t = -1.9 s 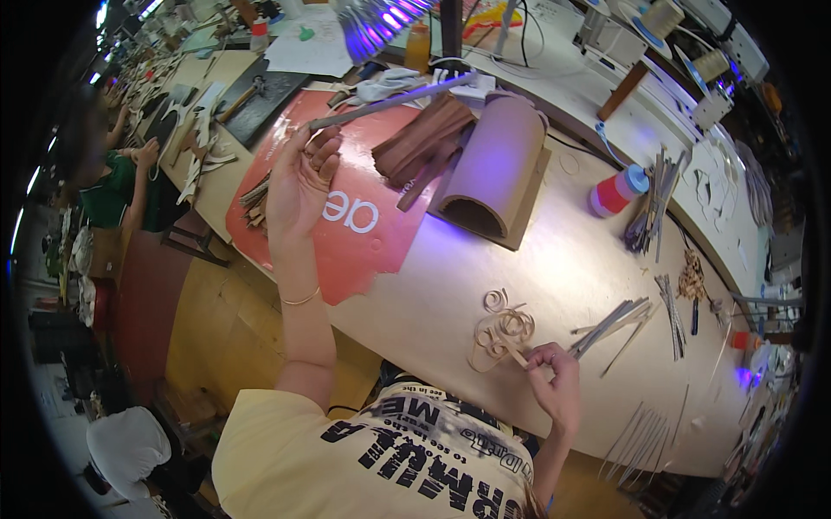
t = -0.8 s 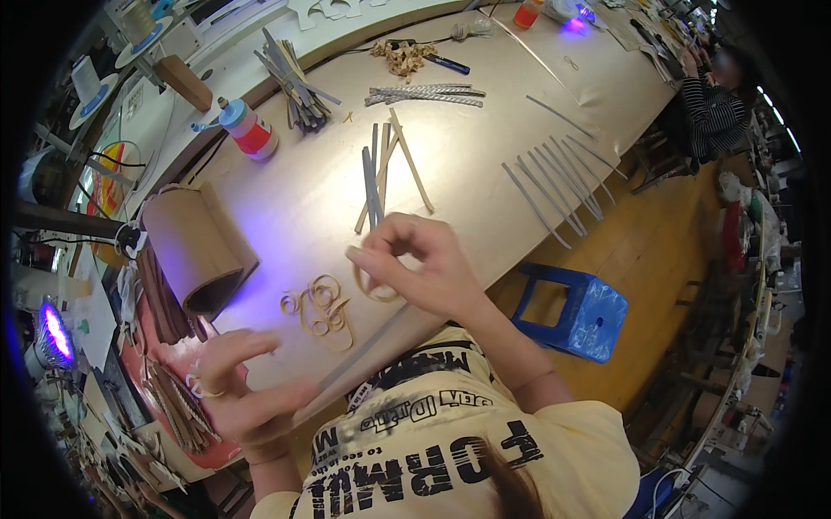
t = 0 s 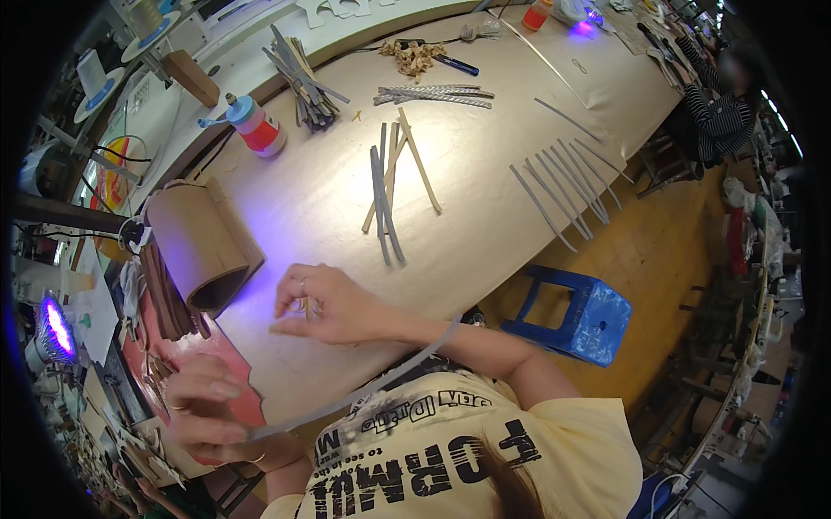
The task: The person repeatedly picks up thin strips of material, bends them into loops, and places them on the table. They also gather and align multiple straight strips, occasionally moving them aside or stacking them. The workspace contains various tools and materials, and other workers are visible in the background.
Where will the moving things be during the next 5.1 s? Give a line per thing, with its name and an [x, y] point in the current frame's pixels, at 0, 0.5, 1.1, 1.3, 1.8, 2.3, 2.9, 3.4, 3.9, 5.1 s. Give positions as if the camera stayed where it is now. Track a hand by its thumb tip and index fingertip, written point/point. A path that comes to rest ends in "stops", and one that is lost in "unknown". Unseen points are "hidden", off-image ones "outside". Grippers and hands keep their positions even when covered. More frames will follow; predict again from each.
thin gray strip: [366, 388] [475, 342] [527, 198] [524, 185] [527, 224] stops
thin gray strip with tan underside: [382, 183] [382, 183] [382, 183] [382, 183] [382, 183] [382, 183] [390, 177] [232, 206] [203, 269] [173, 268]
left hand: [256, 456]/[241, 428] [382, 310]/[397, 284] [481, 195]/[505, 176] [481, 193]/[502, 175] [493, 186]/[505, 164] unknown
right hand: [275, 327]/[285, 316] [441, 296]/[435, 302] [511, 183]/[510, 200] [513, 188]/[519, 208] [581, 277]/[590, 297] [410, 156]/[429, 141] [419, 108]/[424, 115] [262, 201]/[245, 158] [229, 257]/[207, 209] [217, 285]/[220, 279]

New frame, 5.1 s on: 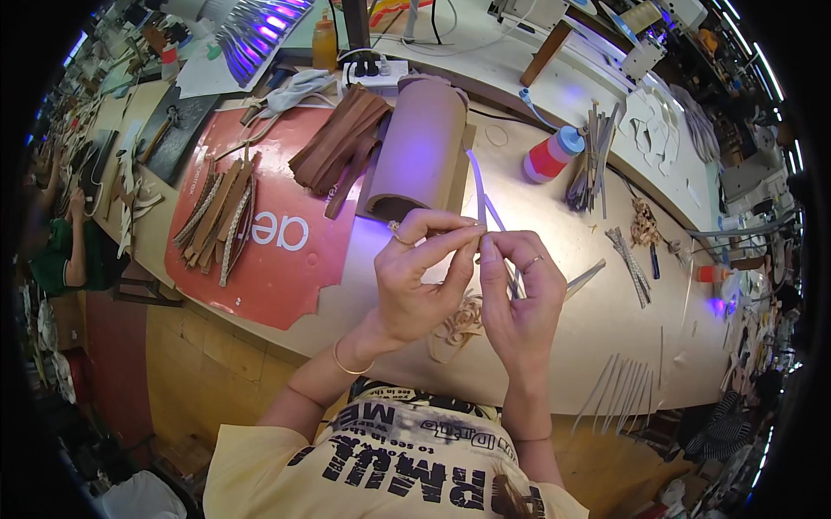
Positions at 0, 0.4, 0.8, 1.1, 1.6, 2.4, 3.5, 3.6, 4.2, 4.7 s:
thin gray strip with tan underside: [479, 192] [473, 206] [469, 239] [498, 278] [496, 367] [594, 362] [583, 378] [582, 380] [576, 396] [578, 390]
curled tan backing paper: hidden hidden hidden hidden [411, 269] [408, 224] [426, 238] [428, 244] [428, 255] [439, 258]
left hand: [468, 244]/[479, 224] [466, 246]/[474, 226] [447, 229]/[464, 229] [474, 261]/[487, 269] [401, 204]/[420, 198] [379, 195]/[392, 193] [400, 214]/[412, 213] [402, 216]/[415, 215] [408, 224]/[417, 224] [420, 225]/[431, 227]
right hand: [485, 249]/[485, 244] [482, 252]/[484, 249] [485, 281]/[493, 267] [492, 296]/[515, 261] [572, 420]/[573, 416] [596, 351]/[608, 350] [589, 356]/[597, 361] [588, 358]/[595, 364] [587, 364]/[595, 368] [582, 365]/[582, 382]

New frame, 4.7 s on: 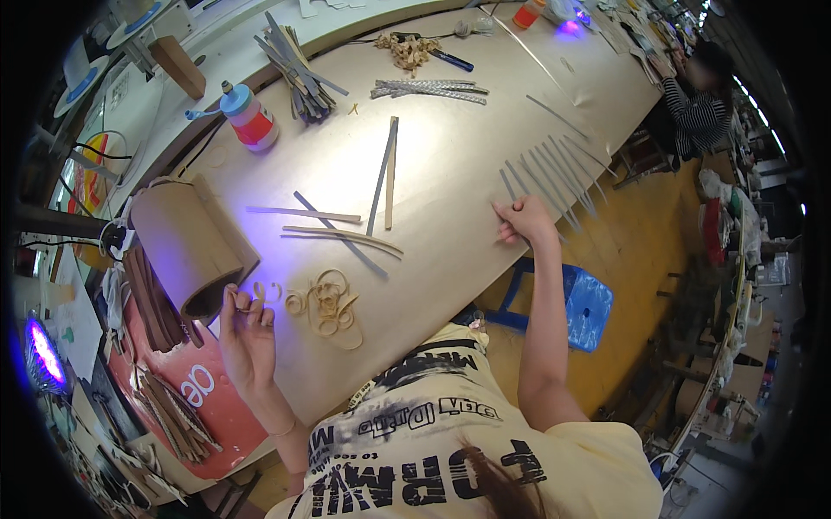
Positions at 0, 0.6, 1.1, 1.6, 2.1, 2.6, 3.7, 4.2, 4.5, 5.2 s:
thin gray strip with tan underside: [512, 226] [514, 237] [517, 243] stops
thin gray strip with tan underside: [304, 214] [304, 214] [304, 214] [304, 214] [307, 210] [306, 219] [278, 219] [296, 228] [303, 265] [308, 288]
curled tan backing paper: [265, 292] [297, 305] [295, 303] [295, 303] hidden hidden hidden hidden hidden hidden
left hand: [224, 296]/[230, 287] [306, 322]/[311, 314] [297, 360]/[309, 352] [298, 351]/[299, 342] [310, 325]/[314, 314] [312, 261]/[306, 243] [304, 274]/[296, 250] [306, 275]/[297, 255] [288, 280]/[290, 271] [282, 286]/[298, 280]
right hand: [494, 202]/[510, 213] [526, 240]/[541, 269] [571, 247]/[580, 260] [356, 219]/[367, 187] [372, 216]/[375, 213] [326, 251]/[323, 241] [316, 263]/[316, 252] [317, 267]/[314, 255] [315, 289]/[304, 267] [340, 322]/[336, 309]

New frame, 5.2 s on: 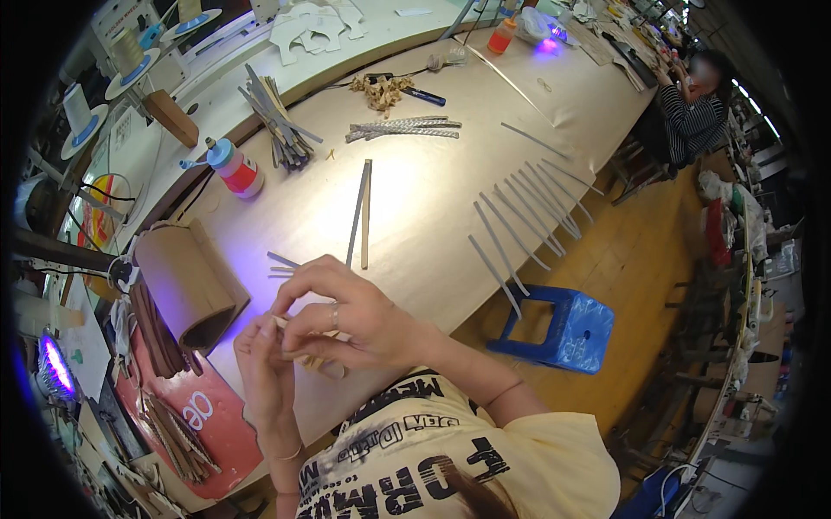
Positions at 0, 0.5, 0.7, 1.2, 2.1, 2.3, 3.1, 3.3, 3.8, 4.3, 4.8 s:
thin gray strip with tan underside: [286, 324] [629, 257] [603, 187] [574, 182] hidden hidden hidden hidden hidden hidden hidden
thin gray strip with tan underside: [315, 271] [315, 271] [315, 271] [315, 271] [315, 271] [309, 268] [269, 285] [206, 287] [183, 300] [184, 296] [189, 292]
curled tan backing paper: [278, 322] [236, 345] [249, 345] [259, 339] [282, 342] [284, 338] hidden hidden hidden hidden hidden
left hand: [261, 323]/[275, 318] [204, 347]/[209, 341] [223, 347]/[228, 343] [223, 342]/[230, 337] [281, 347]/[274, 349] [260, 353]/[252, 341] [242, 304]/[238, 291] [213, 325]/[195, 314] [211, 340]/[183, 325] [212, 337]/[187, 320] [215, 332]/[190, 316]
right hand: [300, 355]/[294, 343] [649, 217]/[646, 207] [602, 180]/[603, 180] [582, 171]/[585, 168] [459, 177]/[461, 161] [330, 273]/[333, 257] [282, 291]/[285, 284] [250, 307]/[246, 294] [208, 339]/[199, 328] [209, 328]/[203, 316] [212, 322]/[208, 313]

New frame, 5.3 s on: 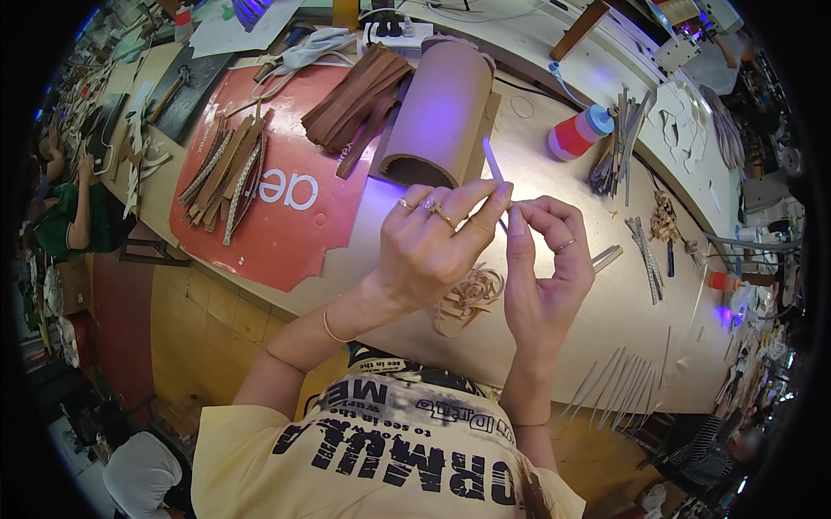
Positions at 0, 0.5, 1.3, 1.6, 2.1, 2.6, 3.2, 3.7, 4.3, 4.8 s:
thin gray strip with tan underside: [493, 162] [498, 163] [516, 207] [515, 207] [516, 206] [495, 222] [627, 407] [640, 438] [648, 404] [646, 400]
curled tan backing paper: hidden hidden hidden hidden hidden [497, 202] [402, 231] [424, 283] [442, 268] [439, 265]
left hand: [484, 220]/[498, 186] [484, 219]/[500, 188] [488, 219]/[506, 194] [487, 219]/[506, 193] [502, 214]/[511, 197] [483, 192]/[504, 200] [371, 133]/[383, 135] [429, 234]/[428, 248] [439, 258]/[431, 258] [439, 263]/[432, 261]
right hand: [511, 220]/[516, 211] [511, 220]/[516, 211] [520, 218]/[519, 213] [518, 215]/[518, 213] [512, 220]/[518, 213] [511, 245]/[555, 197] [636, 398]/[643, 395] [655, 414]/[657, 413] [654, 392]/[653, 395] [650, 392]/[648, 407]

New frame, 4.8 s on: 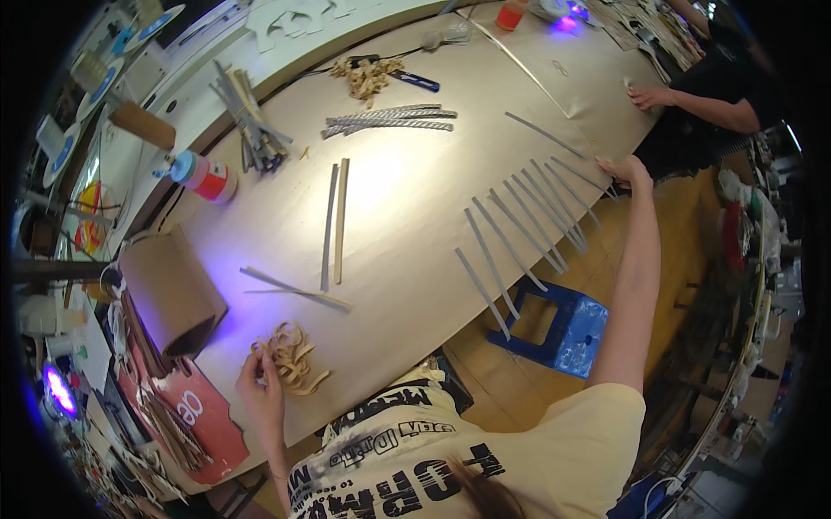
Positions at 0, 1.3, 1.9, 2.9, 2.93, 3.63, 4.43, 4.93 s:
thin gray strip with tan underside: [602, 170] [604, 201] hidden hidden hidden hidden hidden hidden
thin gray strip with tan underside: [299, 293] [284, 237] [280, 260] [243, 240] [237, 233] [223, 255] [208, 280] [206, 274]
left hand: [266, 355]/[268, 355] [328, 369]/[306, 342] [258, 349]/[235, 339] [254, 294]/[240, 277] [252, 293]/[238, 276] [232, 307]/[219, 302] [215, 306]/[198, 297] [219, 302]/[202, 292]
right hand: [596, 161]/[615, 169] [299, 250]/[307, 247] [295, 267]/[297, 263] [249, 304]/[255, 295] [248, 301]/[256, 292] [234, 306]/[237, 296] [219, 298]/[217, 289] [219, 295]/[219, 287]

